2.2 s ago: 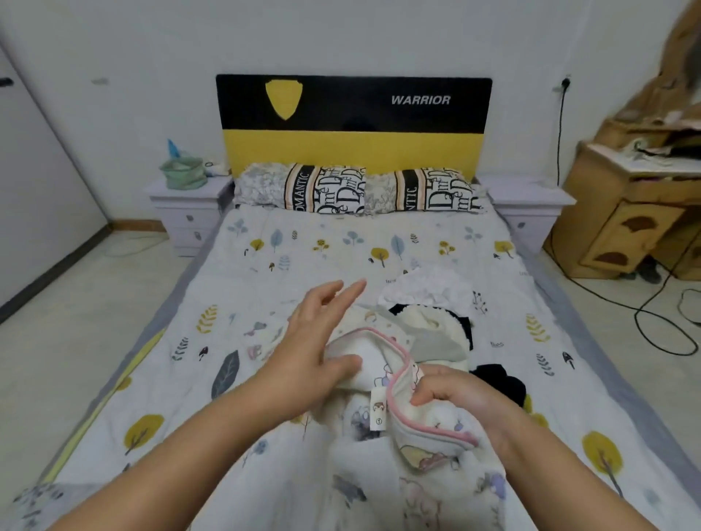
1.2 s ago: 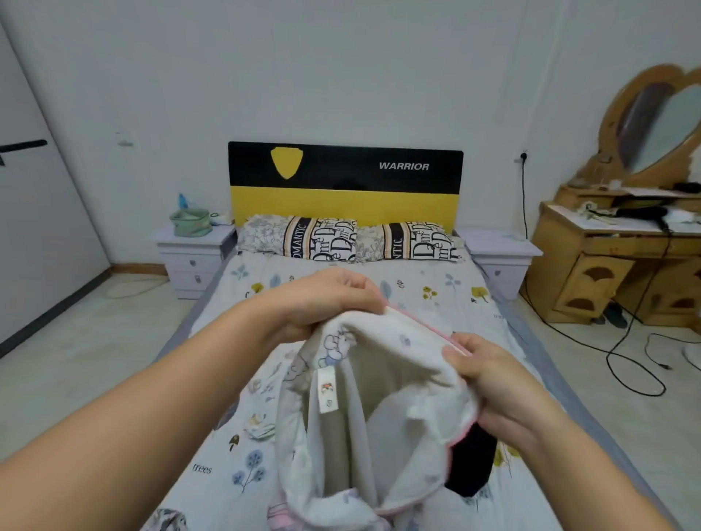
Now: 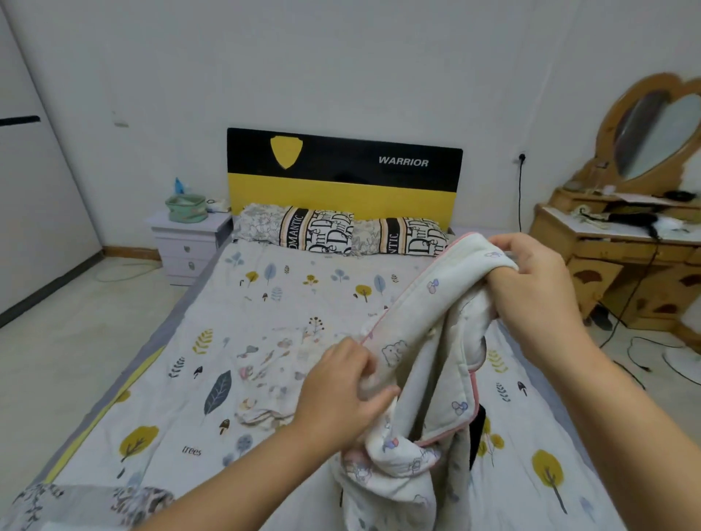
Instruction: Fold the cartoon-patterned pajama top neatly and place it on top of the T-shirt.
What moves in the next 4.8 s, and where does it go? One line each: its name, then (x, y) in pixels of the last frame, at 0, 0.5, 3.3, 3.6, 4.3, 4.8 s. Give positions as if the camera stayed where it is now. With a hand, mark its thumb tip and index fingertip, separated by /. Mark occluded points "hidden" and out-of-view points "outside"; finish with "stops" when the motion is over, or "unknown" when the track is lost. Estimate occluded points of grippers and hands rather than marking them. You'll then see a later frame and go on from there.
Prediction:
cartoon-patterned pajama top with pink trim: (422, 411) (425, 432) outside outside (323, 524) (325, 521)
left hand: (396, 384)/(371, 372) (331, 349)/(339, 350) outside (222, 501)/(192, 520) (261, 420)/(257, 423) (276, 416)/(270, 413)
right hand: (492, 268)/(468, 244) (550, 315)/(522, 294) outside (445, 508)/(429, 523) (391, 419)/(384, 423) (372, 407)/(379, 411)

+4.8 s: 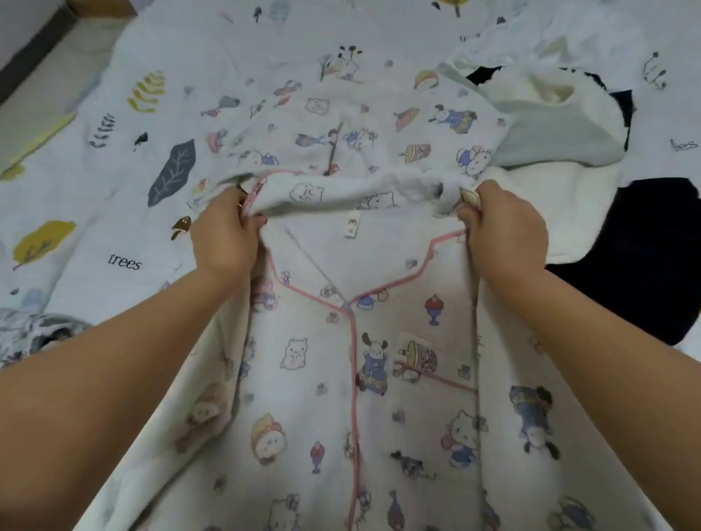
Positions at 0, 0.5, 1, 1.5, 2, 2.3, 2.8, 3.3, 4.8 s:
cartoon-patterned pajama top with pink trim: (350, 394) (358, 408) (345, 466) (327, 505) outside outside (315, 519) outside (331, 501)
left hand: (258, 213)/(244, 208) (383, 384)/(371, 327) outside/(324, 509) outside outside outside outside outside outside
right hand: (465, 204)/(480, 213) (402, 392)/(420, 329) outside/(458, 473) outside outside outside outside outside outside

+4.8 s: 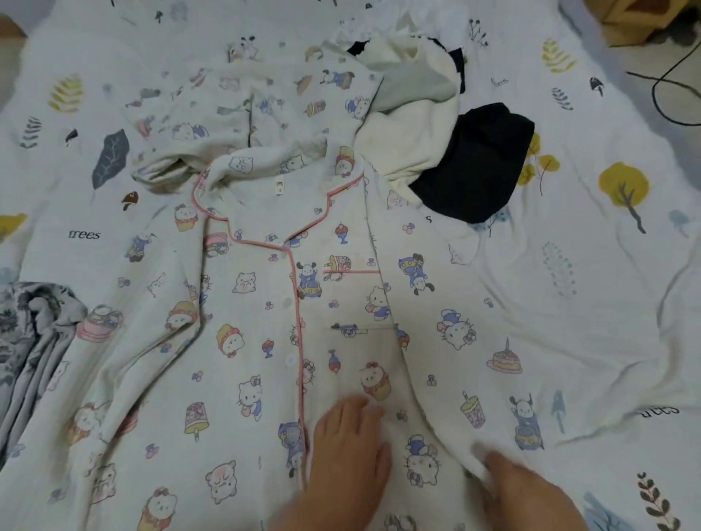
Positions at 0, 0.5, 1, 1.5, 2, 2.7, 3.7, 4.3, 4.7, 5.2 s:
cartoon-patterned pajama top with pink trim: (296, 356) (291, 330) (279, 333) (271, 337) (263, 337) (284, 342) (301, 353) (285, 351) (265, 339) (228, 329)
left hand: (392, 448)/(389, 422) (420, 295)/(428, 289) (250, 372)/(229, 390) (201, 480)/(176, 472) (208, 393)/(189, 369) (303, 411)/(289, 371) (315, 416)/(300, 387) (298, 421)/(281, 398) (84, 407)/(83, 384) (77, 396)/(64, 409)

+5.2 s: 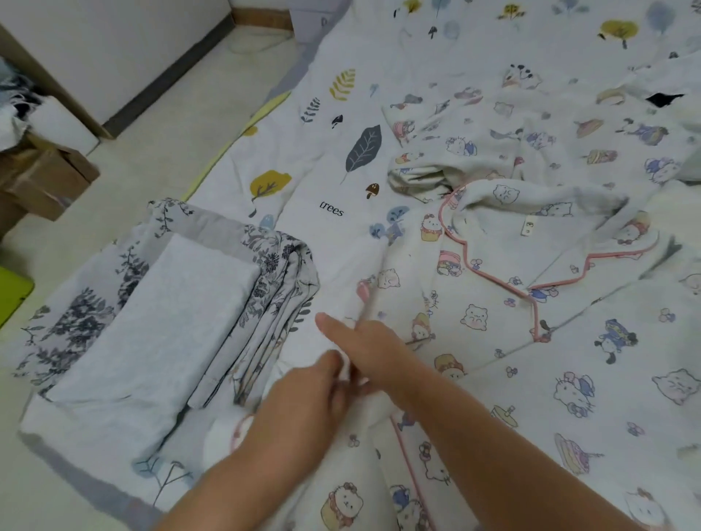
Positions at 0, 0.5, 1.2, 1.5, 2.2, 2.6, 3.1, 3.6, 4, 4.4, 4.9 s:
cartoon-patterned pajama top with pink trim: (520, 383) (541, 387) (521, 399) (520, 397) (518, 390) (518, 386) (496, 369) (469, 340) (475, 337) (486, 347) (500, 357)
left hand: (343, 372)/(339, 382) (485, 370)/(493, 383) (438, 248)/(437, 242) (433, 242)/(434, 232) (453, 309)/(436, 268) (413, 264)/(394, 276) (391, 258)/(369, 262) (368, 279)/(364, 283) (333, 276)/(340, 267) (352, 274)/(349, 256) (423, 239)/(424, 217)
right hand: (311, 326)/(329, 358) (532, 371)/(516, 364) (580, 495)/(572, 470) (628, 515)/(642, 517) (580, 449)/(611, 404) (596, 417)/(608, 379) (509, 309)/(513, 289) (398, 225)/(402, 219) (414, 218)/(423, 227) (441, 238)/(453, 231) (497, 353)/(507, 347)

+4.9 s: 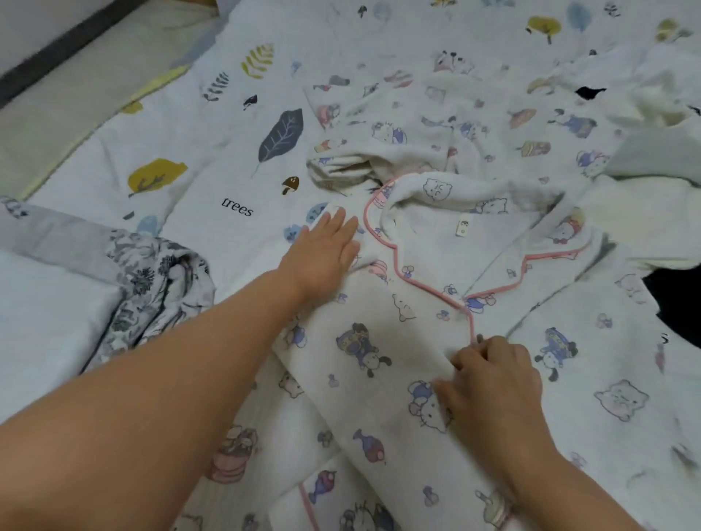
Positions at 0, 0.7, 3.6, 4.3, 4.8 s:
cartoon-patterned pajama top with pink trim: (438, 383) (452, 404) (520, 348) (489, 282) (458, 294)
left hand: (349, 243)/(350, 216) (364, 253)/(344, 223) (228, 206)/(244, 221) (376, 176)/(339, 146) (413, 246)/(401, 214)
right hand: (435, 379)/(446, 371) (564, 493)/(590, 490) outside (631, 220)/(694, 182) (506, 258)/(525, 222)

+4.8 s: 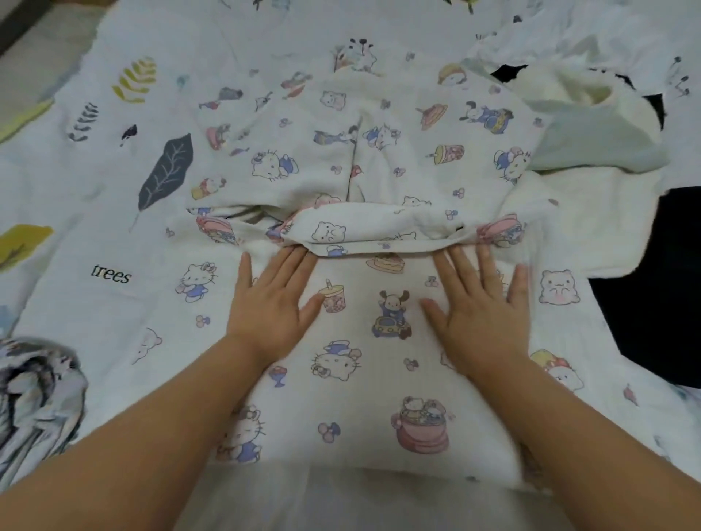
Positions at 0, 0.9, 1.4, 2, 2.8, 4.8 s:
cartoon-patterned pajama top with pink trim: (378, 339) (381, 346) (378, 514) outside (384, 523) outside
left hand: (320, 292)/(310, 249) (268, 492)/(300, 387) outside (317, 426)/(303, 350) (308, 357)/(305, 376) (516, 436)/(503, 384)
right hand: (424, 292)/(443, 244) outside/(457, 419) outside (432, 440)/(453, 369) (461, 352)/(467, 378) outside

